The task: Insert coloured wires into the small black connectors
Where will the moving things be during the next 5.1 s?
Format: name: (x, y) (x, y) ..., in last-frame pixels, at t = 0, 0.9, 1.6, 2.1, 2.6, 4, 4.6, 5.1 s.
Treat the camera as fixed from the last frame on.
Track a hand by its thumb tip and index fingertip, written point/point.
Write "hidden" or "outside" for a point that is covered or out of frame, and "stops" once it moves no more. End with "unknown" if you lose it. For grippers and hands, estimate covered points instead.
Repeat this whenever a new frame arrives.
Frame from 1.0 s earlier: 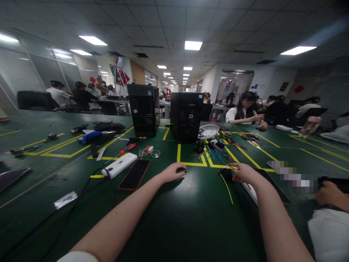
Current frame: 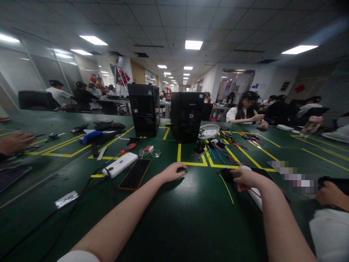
small black connector: (226, 174) (226, 174) (226, 174) (226, 172) (180, 174) (179, 169) stops
red wire: hidden hidden (242, 191) (225, 181) (207, 172) hidden hidden hidden
green wire: hidden hidden hidden (241, 193) (204, 176) (201, 173) stops
left hand: (186, 173)/(188, 170) (186, 173)/(188, 170) (186, 173)/(188, 169) (186, 173)/(188, 169) (175, 160)/(178, 159) (177, 162)/(181, 161) (177, 161)/(181, 162) (180, 175)/(183, 164)
right hand: (232, 181)/(230, 171) (220, 173)/(221, 173) (231, 171)/(228, 168) (227, 174)/(226, 169) (179, 178)/(179, 166) (179, 175)/(179, 169) (182, 174)/(180, 170) (185, 173)/(182, 167)

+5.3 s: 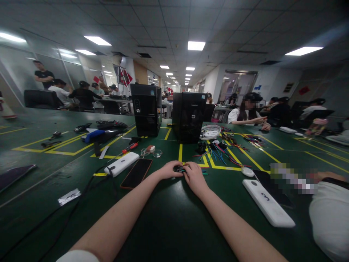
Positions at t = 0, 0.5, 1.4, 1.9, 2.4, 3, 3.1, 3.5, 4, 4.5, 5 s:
red wire: hidden hidden hidden hidden (208, 173) (208, 171) (208, 171) (207, 173) (205, 176) (203, 178) (203, 179)
green wire: (205, 173) (204, 173) (185, 183) (185, 184) (185, 184) (185, 184) (185, 184) (185, 184) (181, 180) (184, 182) (184, 182)
right hand: (185, 173)/(182, 169) (182, 170)/(181, 170) (187, 170)/(185, 167) (188, 170)/(187, 170) (189, 169)/(188, 170) (188, 169)/(188, 170) (189, 168)/(188, 170) (189, 167)/(189, 168) (182, 177)/(181, 177) (184, 165)/(183, 164) (185, 163)/(183, 163)

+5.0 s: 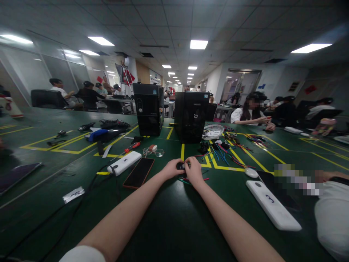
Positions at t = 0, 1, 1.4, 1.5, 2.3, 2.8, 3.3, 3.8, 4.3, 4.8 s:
small black connector: (180, 166) (182, 166) (182, 166) (182, 166) (183, 168) (211, 169) (230, 175) (237, 174) stops
right hand: (187, 163)/(185, 162) (186, 180)/(186, 178) (188, 181)/(186, 178) (189, 179)/(186, 177) (187, 173)/(186, 163) (214, 172)/(215, 168) (232, 175)/(236, 177) (237, 171)/(241, 175) (244, 167)/(246, 168) (241, 170)/(239, 170)

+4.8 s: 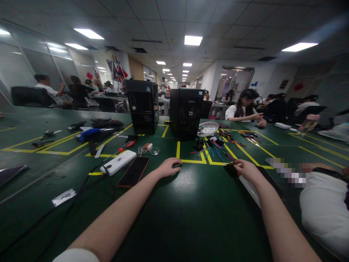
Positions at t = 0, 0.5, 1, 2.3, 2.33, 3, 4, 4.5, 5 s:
small black connector: (230, 169) (230, 169) (230, 169) (230, 169) (230, 169) (230, 169) (223, 166) (175, 168) (174, 168)
green wire: hidden hidden hidden (245, 183) (245, 183) (244, 183) (218, 182) (202, 182) (201, 183)
left hand: (180, 169)/(183, 165) (180, 169)/(183, 165) (180, 169)/(183, 165) (180, 169)/(183, 165) (180, 169)/(183, 165) (180, 169)/(182, 165) (180, 168)/(183, 164) (173, 158)/(177, 157) (173, 158)/(178, 158)
right hand: (234, 165)/(233, 165) (232, 167)/(230, 164) (233, 165)/(230, 165) (239, 170)/(234, 168) (239, 171)/(234, 169) (239, 163)/(236, 163) (222, 163)/(224, 166) (174, 174)/(173, 163) (173, 175)/(172, 163)

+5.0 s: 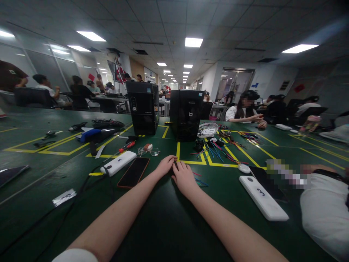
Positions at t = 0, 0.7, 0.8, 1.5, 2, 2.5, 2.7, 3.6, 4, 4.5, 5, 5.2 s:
small black connector: (174, 169) (176, 168) (176, 168) (177, 166) (175, 166) (174, 165) (173, 165) (174, 165) (174, 164) (175, 165) (173, 161) (174, 162)
red wire: (197, 175) hidden hidden hidden hidden hidden hidden hidden hidden (200, 166) (187, 158) (187, 160)
green wire: (201, 184) (204, 185) (204, 185) (203, 178) (202, 172) (202, 170) (200, 169) (200, 169) (199, 168) (200, 171) (197, 175) (198, 176)
left hand: (173, 159)/(178, 158) (174, 160)/(179, 158) (176, 159)/(180, 158) (175, 160)/(180, 159) (177, 173)/(181, 161) (179, 171)/(180, 164) (178, 170)/(180, 164) (179, 170)/(178, 165) (179, 170)/(178, 165) (179, 170)/(179, 165) (175, 165)/(176, 159) (176, 166)/(177, 160)
right hand: (173, 176)/(172, 164) (176, 175)/(176, 167) (176, 175)/(176, 167) (180, 171)/(176, 166) (181, 167)/(178, 162) (180, 168)/(178, 166) (178, 167)/(176, 165) (178, 166)/(176, 166) (178, 166)/(177, 166) (181, 165)/(179, 164) (176, 172)/(174, 172) (175, 173)/(175, 171)

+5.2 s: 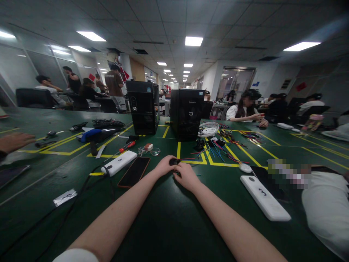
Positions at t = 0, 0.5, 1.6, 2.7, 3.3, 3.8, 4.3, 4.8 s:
red wire: (188, 159) hidden (191, 160) (194, 154) stops
green wire: (198, 175) (202, 167) (200, 171) stops
right hand: (176, 173)/(175, 171) (183, 166)/(180, 164) (179, 169)/(178, 170) (180, 160)/(178, 160) stops

